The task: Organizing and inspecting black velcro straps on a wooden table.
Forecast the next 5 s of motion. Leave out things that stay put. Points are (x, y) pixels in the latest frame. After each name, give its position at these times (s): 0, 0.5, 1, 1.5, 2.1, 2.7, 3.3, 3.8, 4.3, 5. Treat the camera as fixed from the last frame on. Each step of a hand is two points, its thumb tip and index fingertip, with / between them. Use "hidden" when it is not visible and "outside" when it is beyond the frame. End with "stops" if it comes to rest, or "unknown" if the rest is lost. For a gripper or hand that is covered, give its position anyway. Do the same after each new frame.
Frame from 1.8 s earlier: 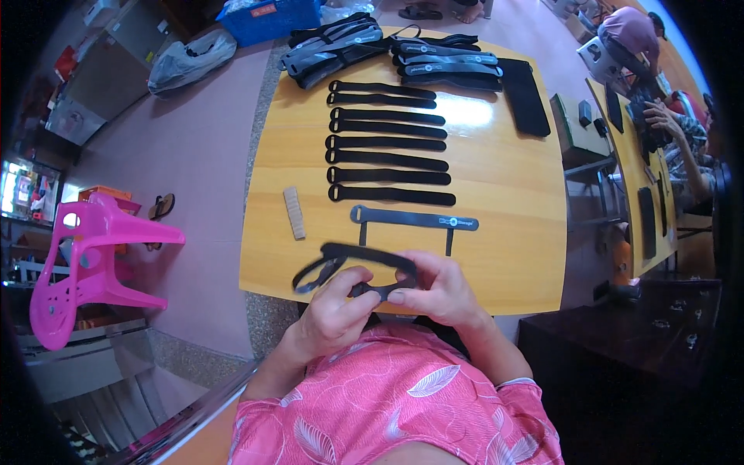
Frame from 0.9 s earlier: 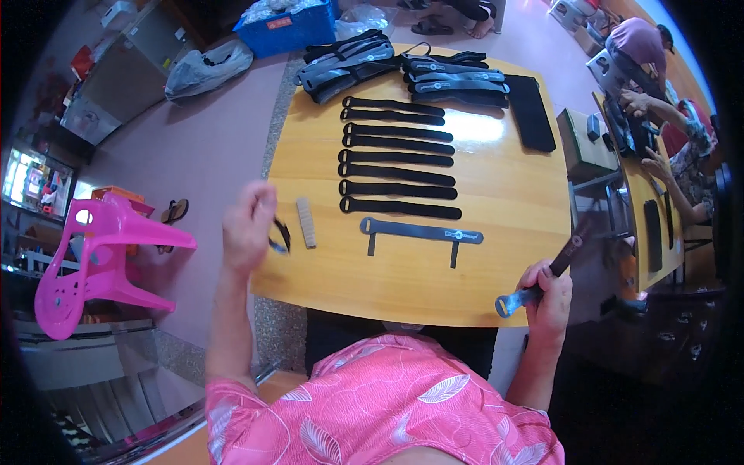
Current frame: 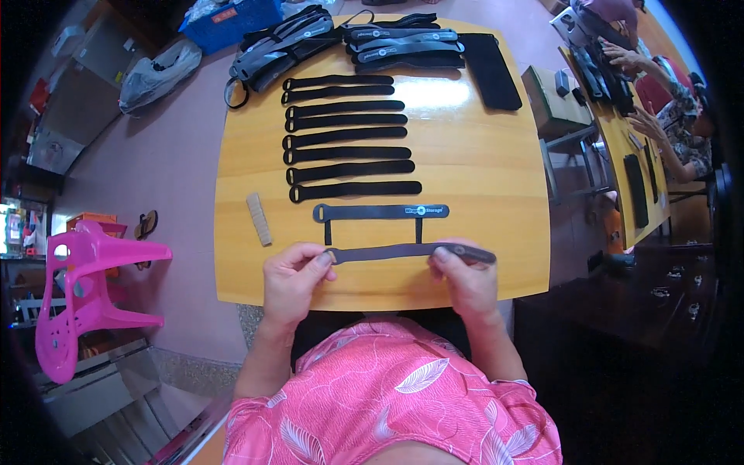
black velcro strap with logo: (401, 250) (393, 239) (381, 224) stops
left hand: (329, 256)/(331, 257) (321, 245)/(322, 239) (317, 223)/(319, 225) (316, 225)/(316, 223) (311, 227)/(311, 224) (314, 225)/(313, 223) (316, 222)/(315, 223) (318, 218)/(318, 219) (321, 221)/(319, 223) (313, 223)/(313, 223)
right hand: (437, 254)/(433, 249) (454, 236)/(458, 230) (447, 226)/(446, 217) (450, 221)/(449, 218) (445, 221)/(446, 220) (447, 221)/(450, 220) (448, 222)/(451, 221) (451, 223)/(453, 222) (454, 226)/(456, 225) (446, 221)/(449, 222)

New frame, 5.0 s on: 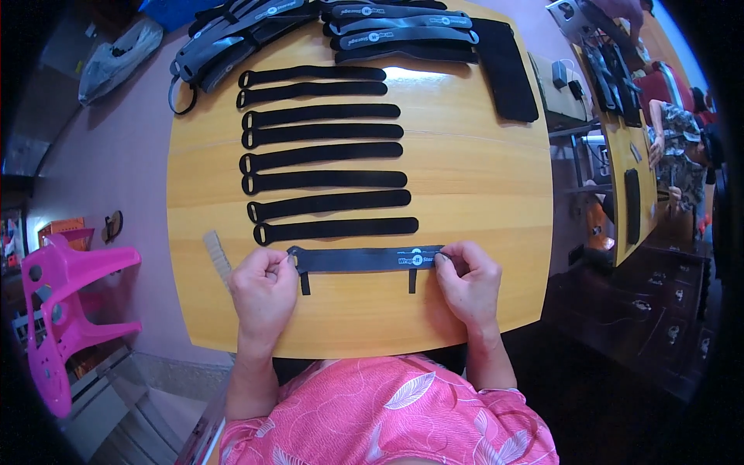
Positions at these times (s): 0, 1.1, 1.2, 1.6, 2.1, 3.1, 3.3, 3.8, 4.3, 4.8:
left hand: (285, 261)/(285, 261) (283, 260)/(284, 262) (283, 260)/(284, 262) (284, 262)/(284, 262) (287, 261)/(287, 261) (285, 259)/(277, 256) (284, 260)/(274, 254) (357, 304)/(335, 265) (338, 305)/(326, 267) (315, 298)/(307, 269)
right hand: (443, 256)/(445, 256) (440, 256)/(443, 255) (440, 256)/(444, 255) (441, 256)/(443, 255) (441, 256)/(447, 256) (438, 250)/(445, 249) (439, 249)/(446, 247) (425, 263)/(433, 254) (406, 290)/(412, 252) (431, 266)/(428, 252)

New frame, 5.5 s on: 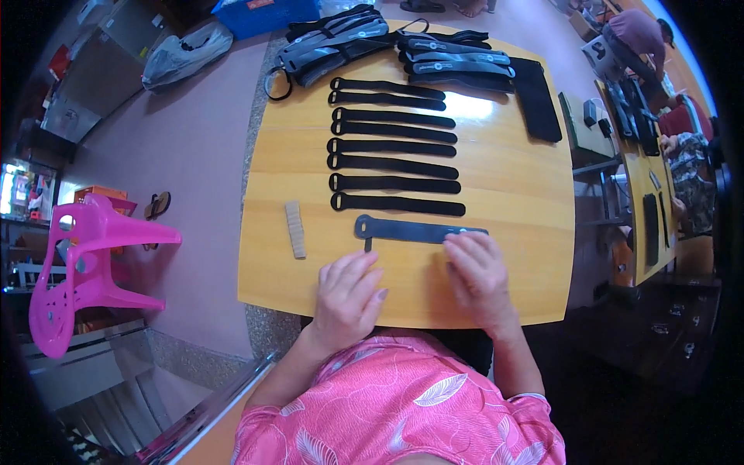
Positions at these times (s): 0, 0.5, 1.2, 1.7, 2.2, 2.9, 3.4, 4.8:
black velcro strap with logo: (398, 203) (398, 203) (397, 207) (430, 269) (431, 261) (438, 253) (578, 248) (427, 253)
left hand: (383, 295)/(380, 272) (356, 250)/(348, 230) (333, 217)/(333, 211) (361, 284)/(358, 271) (375, 297)/(374, 290) (402, 259)/(410, 258) (400, 251)/(403, 253) (355, 257)/(360, 253)
right hand: (454, 269)/(450, 245) (445, 246)/(443, 234) (461, 215)/(464, 210) (488, 265)/(494, 260) (500, 260)/(501, 252) (474, 263)/(471, 257) (612, 228)/(596, 232) (495, 254)/(490, 245)

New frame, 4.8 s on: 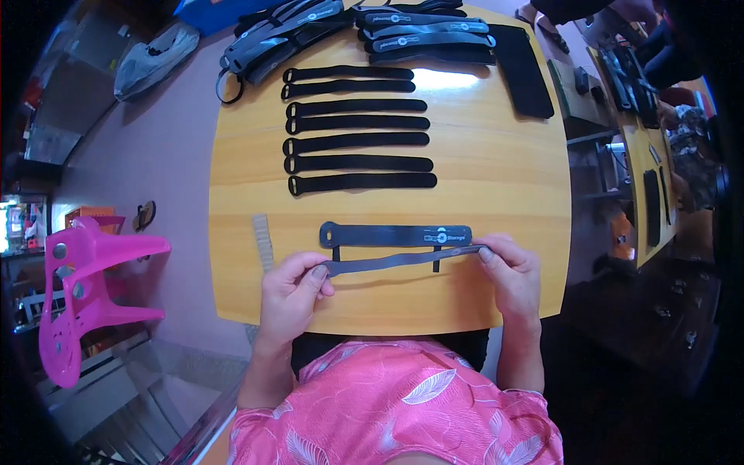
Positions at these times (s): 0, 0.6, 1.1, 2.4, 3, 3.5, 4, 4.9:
black velcro strap with logo: (401, 259) (396, 247) stops
left hand: (323, 268)/(328, 263) (323, 246)/(324, 243) stops

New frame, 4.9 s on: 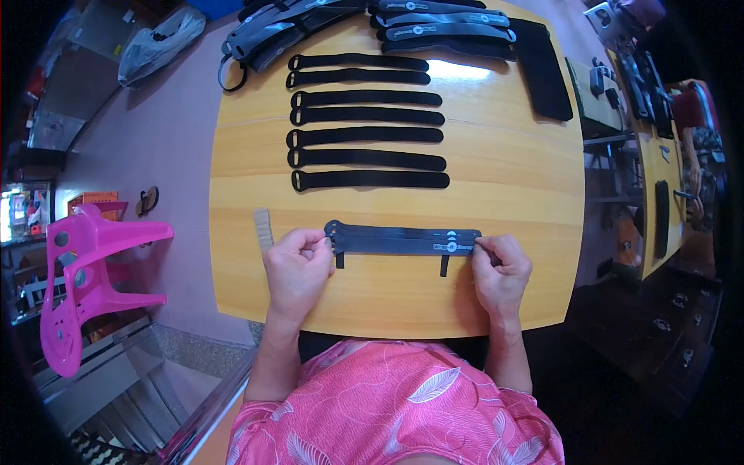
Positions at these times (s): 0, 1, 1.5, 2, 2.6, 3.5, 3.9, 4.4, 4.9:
left hand: (325, 241)/(325, 240) (321, 239)/(322, 240) (321, 240)/(322, 239) (318, 241)/(312, 233) (323, 262)/(322, 238) (369, 288)/(355, 231) (333, 414)/(347, 396) outside (323, 272)/(313, 239)
right hand: (479, 248)/(480, 244) (477, 247)/(478, 243) (477, 246)/(477, 243) (477, 244)/(479, 239) (468, 254)/(477, 238) (445, 279)/(468, 231) (487, 259)/(499, 228) (448, 203)/(438, 187) (438, 191)/(439, 187)

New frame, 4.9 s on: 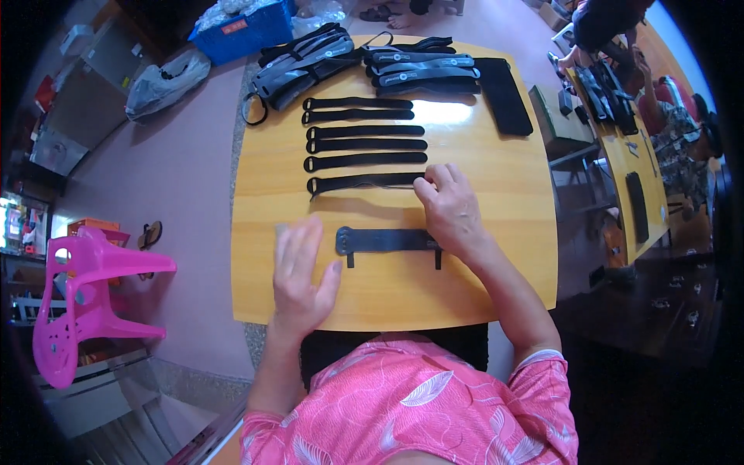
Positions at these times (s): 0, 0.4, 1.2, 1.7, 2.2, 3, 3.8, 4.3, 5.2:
black velcro strap with logo: (372, 187) (391, 196) (425, 298) (403, 282) (402, 271) (399, 255) stops
black velcro strap: (365, 179) (381, 179) (373, 189) stops
left hand: (338, 264)/(333, 232) (335, 205)/(344, 195) (412, 309)/(414, 272) (342, 293)/(342, 291) (335, 277)/(340, 272) (331, 256)/(333, 255) stops
right hand: (427, 198)/(427, 195) (447, 205)/(448, 204) (491, 295)/(480, 285) (469, 279)/(466, 272) (470, 266)/(466, 259) (466, 251)/(466, 247) stops

